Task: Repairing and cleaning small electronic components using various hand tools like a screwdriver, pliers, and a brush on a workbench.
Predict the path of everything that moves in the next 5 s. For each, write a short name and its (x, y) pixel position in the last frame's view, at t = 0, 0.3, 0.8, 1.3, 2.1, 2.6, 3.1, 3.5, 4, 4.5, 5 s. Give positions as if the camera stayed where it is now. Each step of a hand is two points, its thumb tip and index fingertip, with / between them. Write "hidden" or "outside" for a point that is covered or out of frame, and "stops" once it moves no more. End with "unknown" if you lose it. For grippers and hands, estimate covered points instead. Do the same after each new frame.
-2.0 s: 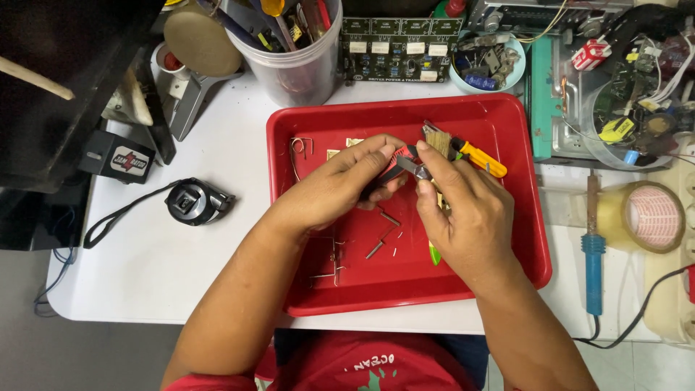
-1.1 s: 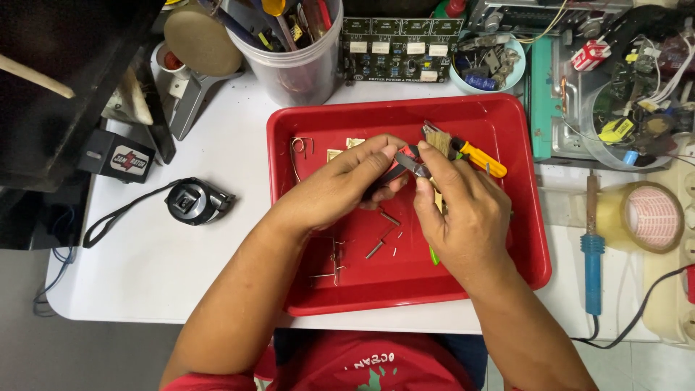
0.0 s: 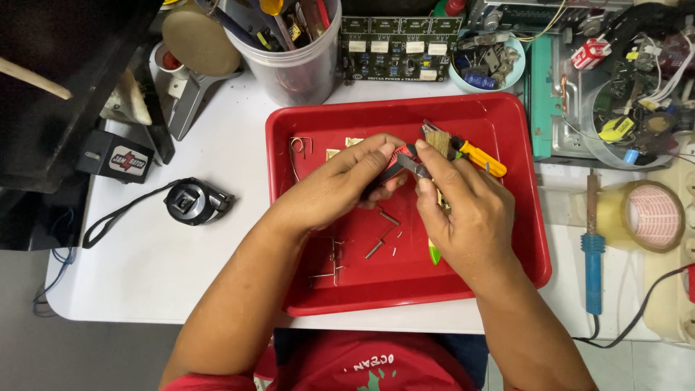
red and black screwdriver: (388, 169) (388, 168) (387, 169) (387, 171) (387, 170) (387, 169) (389, 168) (374, 138) (369, 154) (369, 150) (374, 156)
pale yellow utility knife: (437, 187) (437, 186) (436, 187) (435, 188) (434, 189) (436, 185) (455, 175) (453, 178) (463, 173) (467, 174) (482, 147)
left hand: (388, 147)/(417, 161) (388, 145)/(417, 159) (389, 146)/(418, 158) (389, 145)/(416, 157) (387, 145)/(416, 159) (387, 145)/(417, 159) (387, 147)/(414, 163) (386, 132)/(393, 158) (399, 157)/(392, 167) (394, 150)/(384, 166) (389, 136)/(370, 174)
right hand: (426, 181)/(418, 145) (424, 180)/(418, 145) (424, 177)/(417, 142) (422, 175)/(416, 140) (420, 176)/(416, 143) (430, 176)/(418, 145) (442, 173)/(446, 137) (433, 174)/(447, 137) (463, 170)/(462, 148) (456, 183)/(471, 149) (472, 156)/(456, 122)

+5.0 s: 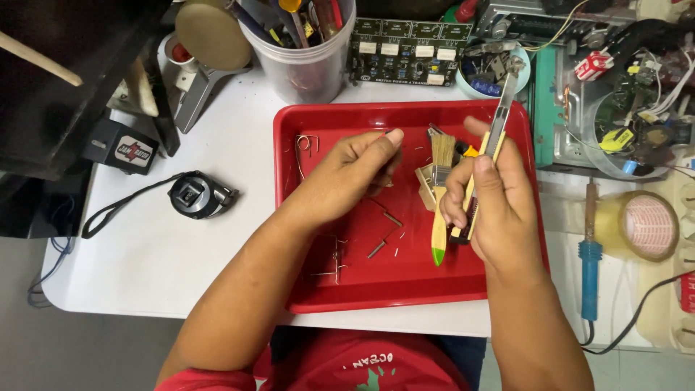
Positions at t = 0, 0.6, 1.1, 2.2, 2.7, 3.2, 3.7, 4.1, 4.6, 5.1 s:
red and black screwdriver: (383, 155) (388, 163) (389, 168) (391, 169) (390, 170) (381, 155) (381, 157) (383, 158) (393, 155) (401, 155)
pale yellow utility knife: (490, 150) (447, 171) (433, 189) (437, 187) (438, 187) (448, 180) (458, 171) (463, 171) (458, 167) (459, 164)
left hand: (400, 135)/(379, 173) (389, 128)/(405, 176) (394, 147)/(408, 172) (396, 144)/(407, 171) (395, 142)/(406, 169) (381, 114)/(401, 158) (383, 126)/(404, 158) (384, 129)/(406, 158) (391, 135)/(422, 138) (411, 155)/(429, 127)
right hand: (480, 158)/(465, 125) (457, 175)/(443, 136) (428, 188)/(426, 148) (428, 188)/(421, 147) (430, 185)/(427, 142) (436, 187)/(454, 155) (455, 171)/(450, 146) (455, 179)/(464, 149) (449, 173)/(451, 146) (452, 169)/(455, 140)

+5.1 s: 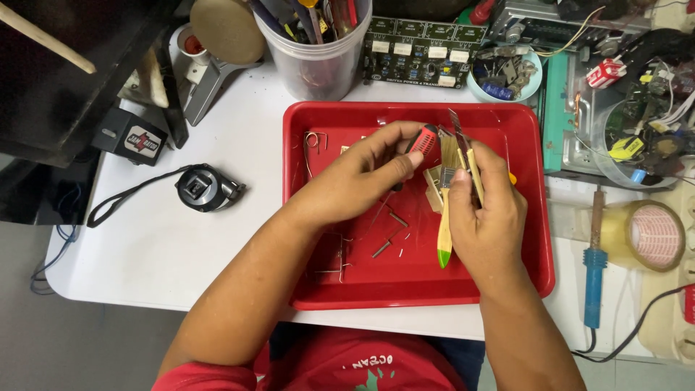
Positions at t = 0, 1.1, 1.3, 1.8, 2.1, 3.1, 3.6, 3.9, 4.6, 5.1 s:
red and black screwdriver: (413, 155) (407, 170) (390, 150) (399, 145) (416, 128) (389, 83) (387, 94) (377, 91) (303, 146) (287, 172)
pale yellow utility knife: (470, 166) (500, 144) (527, 138) (533, 144) (523, 140) (531, 103) (505, 138) (500, 144) (383, 122) (376, 130)
left hand: (423, 155)/(443, 128) (412, 151)/(419, 119) (390, 123)/(406, 110) (386, 121)/(398, 97) (387, 117)/(391, 113) (389, 118)/(395, 90) (380, 114)/(395, 83) (377, 111)/(388, 79) (300, 157)/(329, 172) (307, 184)/(318, 170)
right hand: (464, 171)/(467, 142) (493, 164)/(497, 139) (536, 153)/(522, 135) (536, 167)/(525, 166) (474, 161)/(479, 129) (533, 110)/(509, 91) (514, 142)/(479, 150) (497, 156)/(477, 128) (400, 127)/(395, 127) (381, 123)/(393, 117)

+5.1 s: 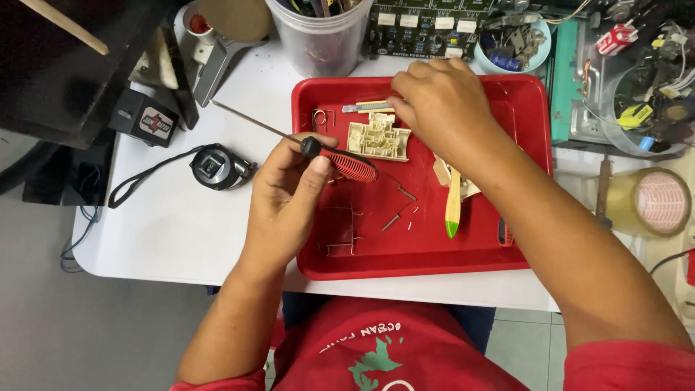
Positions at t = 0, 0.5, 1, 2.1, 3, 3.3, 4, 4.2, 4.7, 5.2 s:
red and black screwdriver: (307, 146) (463, 126) (574, 202) (453, 244) stops
pale yellow utility knife: (386, 106) (418, 105) stops
wooden paintbrush with green tip: (454, 185) (454, 185) (454, 185) (454, 185) (545, 142) (539, 73) (497, 144) stops
small metal pin with brass tip: (406, 193) (406, 193) (409, 192) (420, 102) (417, 114) (408, 119) (397, 106) stops
left hand: (324, 159)/(333, 145) (382, 171)/(382, 148) (390, 187)/(391, 188) (415, 116)/(422, 120) (422, 130)/(423, 93) (419, 123)/(405, 128) (406, 108)/(409, 111) stops
right hand: (391, 99)/(402, 93) (459, 167)/(451, 159) (558, 223)/(549, 203) (455, 251)/(462, 246) (555, 165)/(565, 161) (562, 107)/(550, 90) (514, 152)/(501, 130) (519, 152)/(501, 130) (509, 157)/(496, 133) (504, 161)/(495, 134)

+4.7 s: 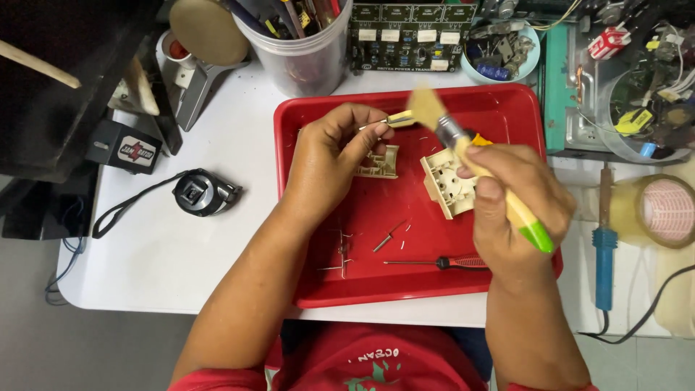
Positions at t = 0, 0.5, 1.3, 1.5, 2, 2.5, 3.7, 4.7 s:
wooden paintbrush with green tip: (478, 166) (480, 166) (464, 192) (468, 182) (465, 194) (470, 196) (462, 170) (442, 191)
small metal pin with brass tip: (376, 125) (377, 125) (384, 129) (383, 129) (387, 128) (391, 126) (385, 128) (382, 128)
right hand: (487, 182)/(475, 154) (482, 185)/(474, 155) (476, 196)/(454, 183) (478, 195)/(459, 174) (475, 194)/(458, 187) (479, 192)/(461, 189) (467, 187)/(452, 167) (442, 190)/(424, 184)

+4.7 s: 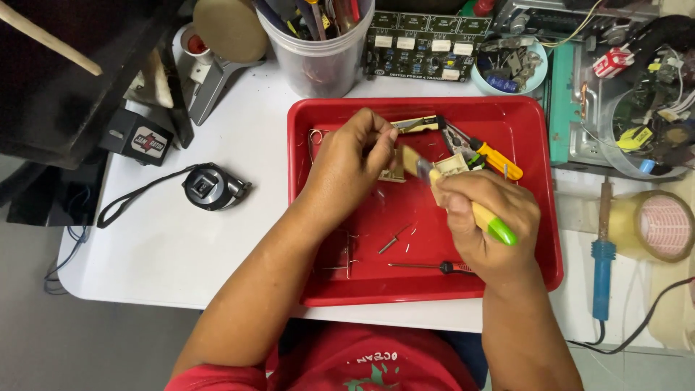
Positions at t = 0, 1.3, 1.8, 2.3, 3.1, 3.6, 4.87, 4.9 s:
wooden paintbrush with green tip: (454, 193) (480, 155) (487, 157) (492, 151) (504, 171) (496, 188) (498, 174) (490, 190)
right hand: (456, 192)/(437, 185) (484, 190)/(472, 158) (492, 182)/(477, 157) (496, 179)/(480, 157) (525, 195)/(514, 166) (518, 196)/(497, 175) (511, 201)/(497, 175) (510, 201)/(492, 181)

